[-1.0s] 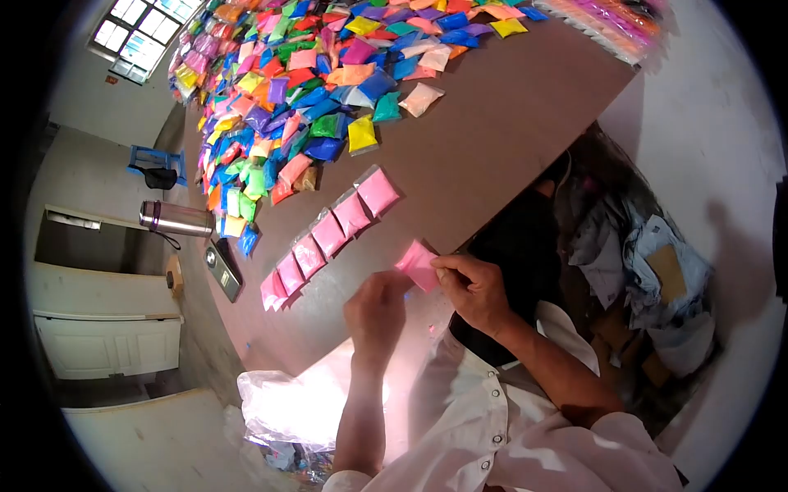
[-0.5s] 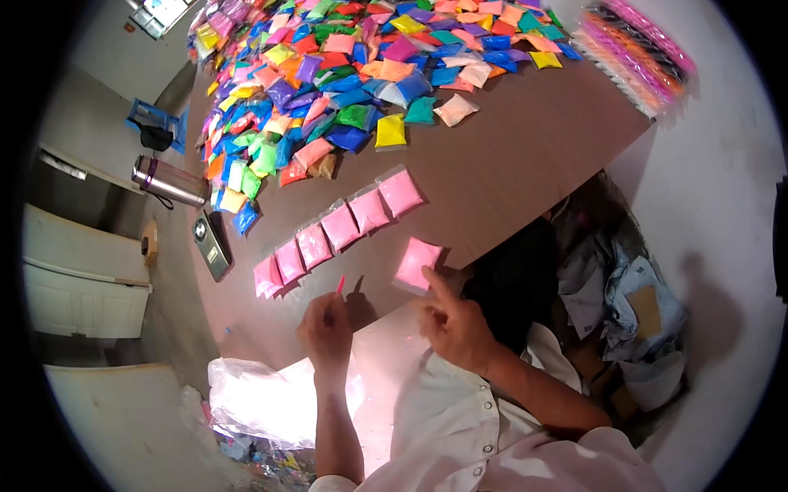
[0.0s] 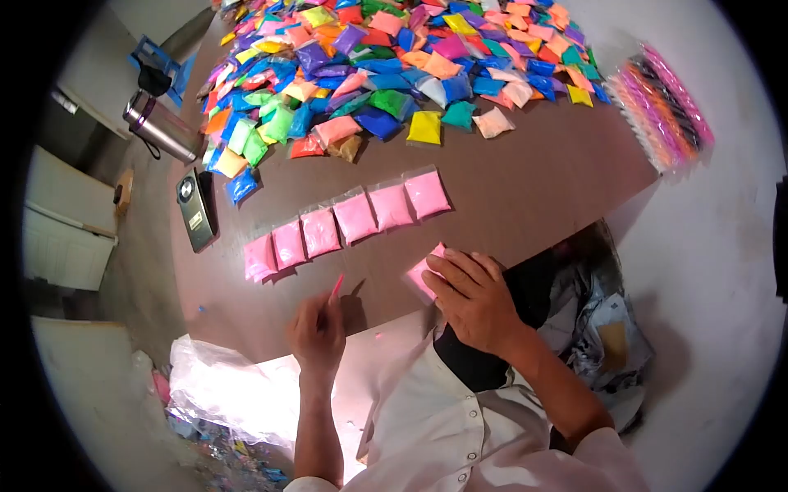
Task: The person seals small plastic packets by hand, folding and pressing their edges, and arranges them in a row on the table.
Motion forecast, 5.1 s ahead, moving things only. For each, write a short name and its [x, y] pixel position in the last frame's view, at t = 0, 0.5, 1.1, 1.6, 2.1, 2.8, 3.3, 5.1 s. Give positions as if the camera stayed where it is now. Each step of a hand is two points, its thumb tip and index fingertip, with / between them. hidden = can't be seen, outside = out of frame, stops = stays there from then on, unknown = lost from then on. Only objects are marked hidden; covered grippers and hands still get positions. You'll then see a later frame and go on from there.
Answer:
pink plastic packet: [428, 272] [433, 275] [377, 258] [290, 237] [286, 240] stops
thin pink stick tool: [336, 289] [241, 300] [243, 295] [239, 295] [242, 294] [246, 295] [247, 295] hidden
left hand: [332, 298]/[330, 300] [241, 311]/[246, 313] [241, 307]/[243, 307] [238, 306]/[240, 307] [241, 307]/[241, 305] [243, 306]/[246, 308] [247, 299]/[244, 298] [245, 301]/[242, 313]
right hand: [443, 300]/[429, 279] [449, 292]/[440, 270] [370, 271]/[375, 246] [277, 248]/[289, 228] [278, 256]/[282, 242] [407, 216]/[409, 212] [443, 211]/[445, 206] [567, 112]/[576, 102]

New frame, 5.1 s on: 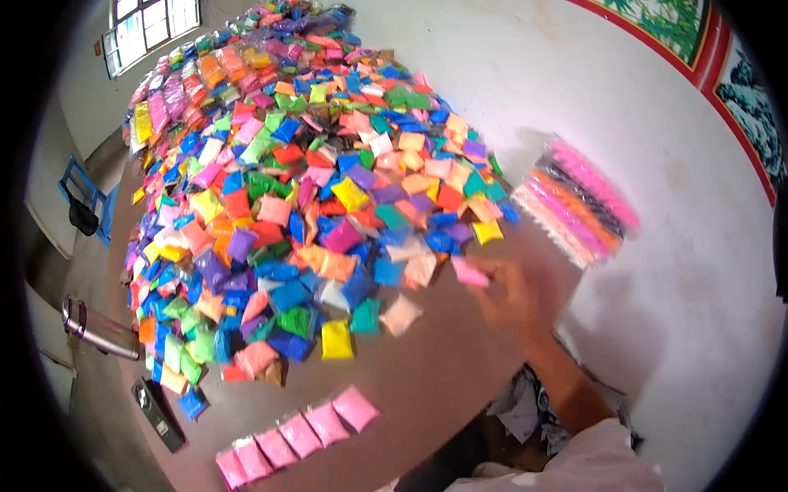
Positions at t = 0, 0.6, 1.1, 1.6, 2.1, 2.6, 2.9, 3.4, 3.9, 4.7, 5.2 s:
pink plastic packet: [469, 272] [467, 418] [507, 435] [541, 446] [535, 454] [535, 458] [532, 456] [524, 460] [529, 459] [528, 453] [525, 454]
thin pink stick tool: hidden outside [397, 484] [519, 435] hidden hidden hidden hidden [509, 457] [498, 452] [486, 460]
left hand: [233, 491]/outside outside [491, 451]/[487, 453] [516, 443]/[511, 446] [525, 460]/[518, 461] [527, 464]/[527, 465] [522, 470]/[525, 468] [506, 472]/[500, 473] [505, 465]/[499, 465] [498, 462]/[492, 464] [478, 471]/[477, 473]
right hand: [471, 311]/[479, 297] [471, 434]/[471, 432] [512, 448]/[520, 446] [544, 456]/[551, 454] [534, 463]/[538, 450] [531, 462]/[539, 454] [527, 459]/[533, 453] [526, 460]/[529, 451] [526, 466]/[532, 454] [531, 458]/[531, 448] [530, 460]/[531, 446]

